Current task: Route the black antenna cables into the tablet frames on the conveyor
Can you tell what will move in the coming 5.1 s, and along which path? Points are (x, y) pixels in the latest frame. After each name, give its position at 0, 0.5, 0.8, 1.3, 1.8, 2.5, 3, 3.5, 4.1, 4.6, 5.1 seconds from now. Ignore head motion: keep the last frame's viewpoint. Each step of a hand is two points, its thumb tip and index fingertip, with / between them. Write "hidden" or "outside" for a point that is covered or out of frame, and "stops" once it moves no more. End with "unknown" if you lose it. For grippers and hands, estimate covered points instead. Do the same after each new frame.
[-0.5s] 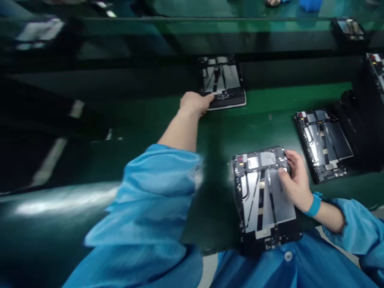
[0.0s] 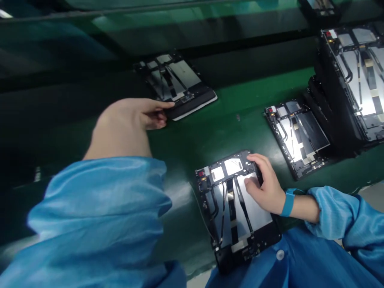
open tablet frame on white foam: (175, 83) (193, 76) (279, 120) (293, 136) stops
left hand: (181, 110)/(162, 107) (193, 95)/(189, 87) (272, 143)/(267, 135) (196, 187)/(197, 196) (193, 233)/(195, 235) (213, 235)/(206, 221) (208, 222)/(198, 218) (207, 222)/(194, 221) (205, 213)/(190, 218) (201, 211)/(183, 213) (198, 201)/(179, 204)
right hand: (248, 181)/(246, 159) (248, 183)/(242, 165) (254, 230)/(245, 241) (261, 209)/(254, 189) (211, 234)/(208, 224) (205, 217)/(205, 222) (207, 206)/(204, 216) (202, 205)/(201, 216) (202, 196)/(197, 206) (204, 184)/(196, 189) (204, 183)/(194, 184)

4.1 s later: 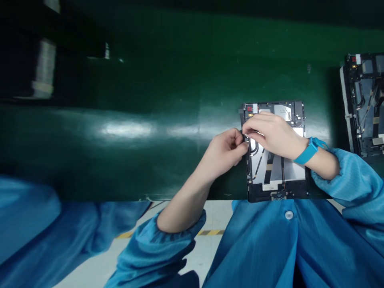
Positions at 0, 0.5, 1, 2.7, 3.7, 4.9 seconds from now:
open tablet frame on white foam: (368, 106) (368, 106) (368, 106) (368, 106) (285, 132) (280, 139)
left hand: (248, 149)/(237, 147) (246, 145)/(233, 139) (246, 134)/(231, 130) (294, 121)/(287, 120) (266, 141)/(258, 144) (236, 125)/(233, 111)
right hand: (250, 131)/(244, 139) (254, 122)/(247, 123) (254, 121)/(247, 117) (313, 166)/(316, 156) (323, 146)/(320, 145) (278, 111)/(274, 113)

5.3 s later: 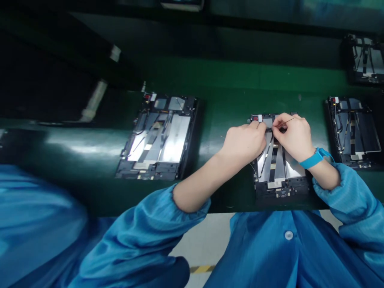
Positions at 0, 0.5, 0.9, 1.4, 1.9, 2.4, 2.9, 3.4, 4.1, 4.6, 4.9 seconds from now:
left hand: (261, 136)/(260, 134) (250, 133)/(250, 131) (254, 139)/(249, 132) (255, 141)/(248, 133) (253, 137)/(250, 134) (252, 130)/(251, 135) (271, 143)/(264, 145) (268, 141)/(266, 142) (267, 139)/(268, 142) (267, 138)/(268, 140) (266, 136)/(263, 140)
right hand: (276, 127)/(273, 128) (280, 140)/(278, 143) (278, 140)/(276, 143) (278, 140)/(276, 144) (282, 142)/(276, 143) (283, 143)/(277, 142) (290, 128)/(282, 128) (299, 132)/(299, 128) stops

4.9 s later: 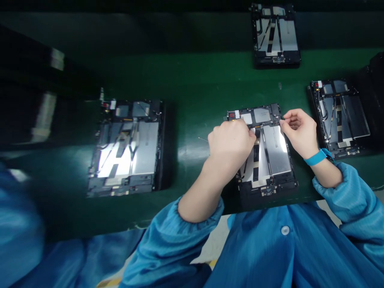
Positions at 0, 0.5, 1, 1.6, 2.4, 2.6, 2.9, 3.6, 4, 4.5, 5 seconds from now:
open tablet frame with silver panel: (275, 35) (275, 35) (275, 35) (275, 35) (275, 35) (275, 35) (275, 35) (208, 31) (259, 45) (314, 60) (338, 116)
left hand: (248, 134)/(246, 138) (262, 124)/(265, 121) (271, 122)/(272, 126) (271, 118)/(272, 121) (270, 118)/(271, 122) (270, 118)/(271, 122) (270, 119)/(272, 123) (216, 65)/(206, 62) unknown
right hand: (282, 123)/(284, 120) (284, 123)/(285, 121) (286, 123)/(287, 122) (279, 119)/(282, 111) (275, 122)/(280, 115) (274, 122)/(280, 116) (274, 122)/(279, 116) (276, 123)/(280, 120) (275, 122)/(275, 119) (271, 122)/(270, 119) (275, 123)/(275, 117)

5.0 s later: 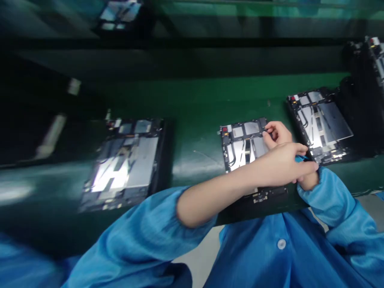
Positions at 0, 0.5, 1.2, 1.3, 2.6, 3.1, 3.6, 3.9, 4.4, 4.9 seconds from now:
left hand: (312, 165)/(304, 153) (227, 164)/(223, 169) (233, 182)/(222, 180) (233, 183)/(222, 181) (230, 168)/(216, 171) (231, 161)/(219, 161) (208, 171)/(194, 169) (226, 154)/(213, 150) (231, 146)/(215, 145) (230, 141)/(220, 145)
right hand: (264, 135)/(264, 129) (233, 167)/(229, 163) (235, 169)/(229, 174) (230, 164)/(225, 169) (231, 155)/(224, 160) (232, 147)/(224, 152) (231, 147)/(221, 150) (234, 140)/(225, 138) (237, 140)/(226, 134) (253, 134)/(245, 125)

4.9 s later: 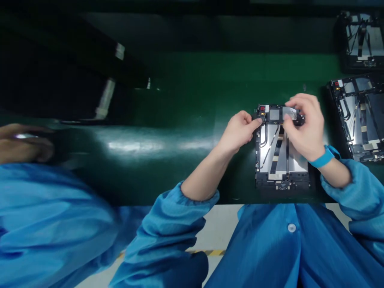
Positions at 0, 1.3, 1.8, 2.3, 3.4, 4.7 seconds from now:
open tablet frame on white foam: (283, 147) (159, 124) stops
open tablet frame with silver panel: (363, 40) (363, 40) (352, 37) (352, 30) (287, 156) (287, 157)
left hand: (260, 123)/(251, 125) (132, 96)/(133, 88) (317, 61)/(312, 59) (320, 51)/(316, 50) (264, 174)/(264, 169) (267, 152)/(267, 154)
right hand: (289, 118)/(283, 106) (275, 156)/(267, 143) (269, 159)/(263, 154) (265, 161)/(264, 159) (296, 118)/(296, 111) (284, 132)/(279, 136)

